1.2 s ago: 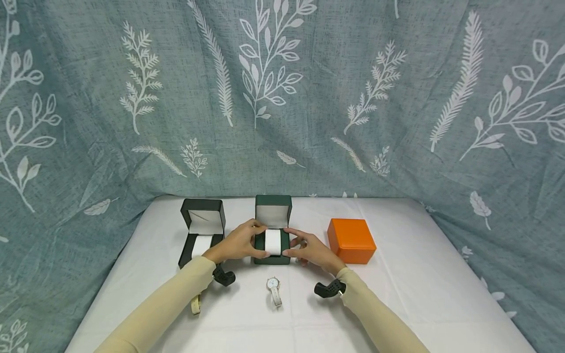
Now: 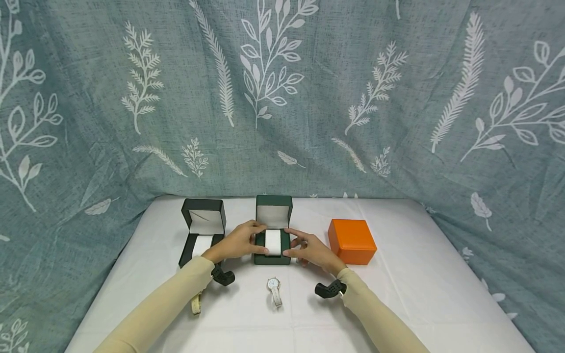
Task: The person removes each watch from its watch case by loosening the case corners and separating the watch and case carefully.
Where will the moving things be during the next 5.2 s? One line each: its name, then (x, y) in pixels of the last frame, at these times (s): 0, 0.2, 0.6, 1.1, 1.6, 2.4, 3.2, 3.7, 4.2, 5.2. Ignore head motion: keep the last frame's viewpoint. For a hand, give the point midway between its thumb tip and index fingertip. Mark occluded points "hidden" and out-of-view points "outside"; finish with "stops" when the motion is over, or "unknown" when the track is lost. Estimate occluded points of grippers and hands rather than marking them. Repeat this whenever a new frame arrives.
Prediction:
left hand: (275, 236) (276, 236) (276, 237) (275, 236) (277, 235) (292, 234) (314, 237) (329, 240) (335, 239) (344, 239)
right hand: (290, 238) (290, 238) (290, 238) (290, 238) (296, 236) (312, 228) (337, 227) (355, 230) (370, 232) (374, 239)

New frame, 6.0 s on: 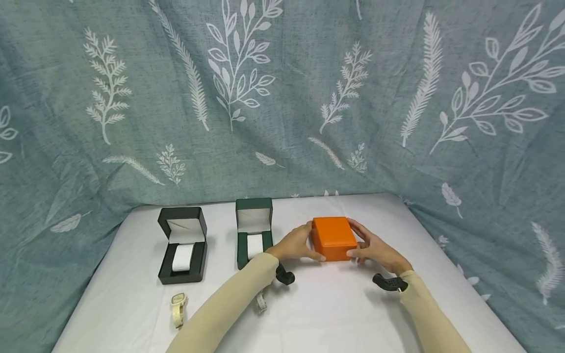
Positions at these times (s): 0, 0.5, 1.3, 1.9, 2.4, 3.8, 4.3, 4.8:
right hand: (352, 233) (349, 230) (347, 229) (348, 223) (348, 219) (351, 208) stops

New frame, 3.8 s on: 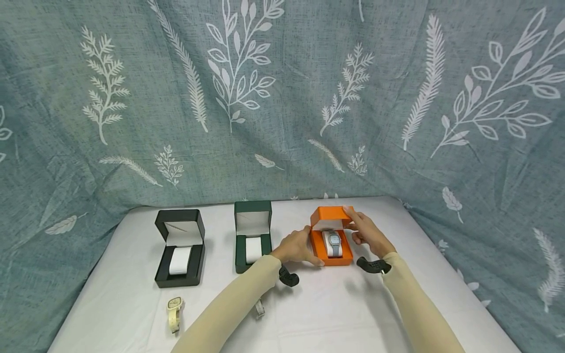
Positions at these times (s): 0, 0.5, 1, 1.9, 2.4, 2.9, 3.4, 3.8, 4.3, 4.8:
right hand: (351, 211) (354, 213) (352, 212) (353, 216) (349, 228) (348, 238) stops

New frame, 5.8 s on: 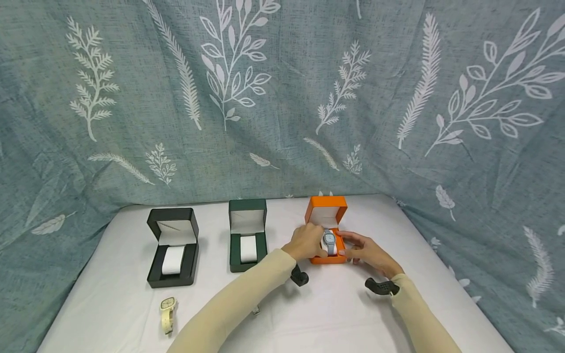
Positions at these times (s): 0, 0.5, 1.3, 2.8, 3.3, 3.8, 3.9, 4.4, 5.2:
left hand: (329, 246) (331, 245) (331, 238) (332, 236) (334, 236) stops

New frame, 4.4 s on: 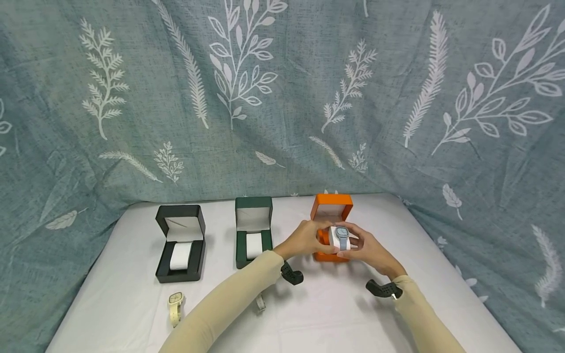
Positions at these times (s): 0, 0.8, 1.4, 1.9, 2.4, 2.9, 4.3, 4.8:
light blue wristwatch: (342, 234) (344, 234) (345, 234) (346, 235) (356, 235) (356, 239) (348, 253) (347, 258)
white watch cushion: (339, 238) (339, 239) (338, 239) (338, 240) (335, 240) (331, 239) (326, 237) (326, 236)
left hand: (341, 234) (343, 235) (341, 233) (342, 234) (338, 234) (332, 233) (328, 232) (328, 231)
right hand: (341, 236) (343, 236) (344, 235) (347, 236) (354, 235) (354, 238) (349, 244) (346, 247)

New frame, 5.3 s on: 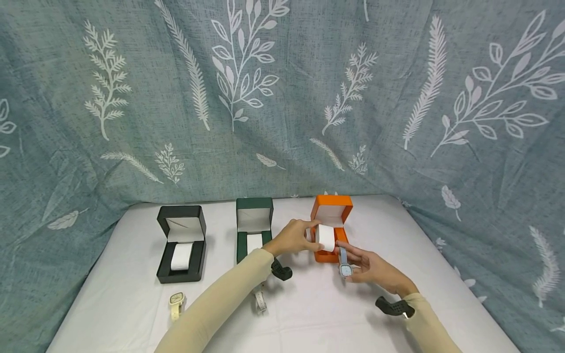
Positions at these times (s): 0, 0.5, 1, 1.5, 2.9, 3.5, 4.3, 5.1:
light blue wristwatch: (345, 268) (345, 277) (346, 282) (347, 287) (345, 294) stops
right hand: (346, 255) (346, 265) (347, 269) (349, 274) (345, 279) (346, 281) (355, 262) (352, 242)

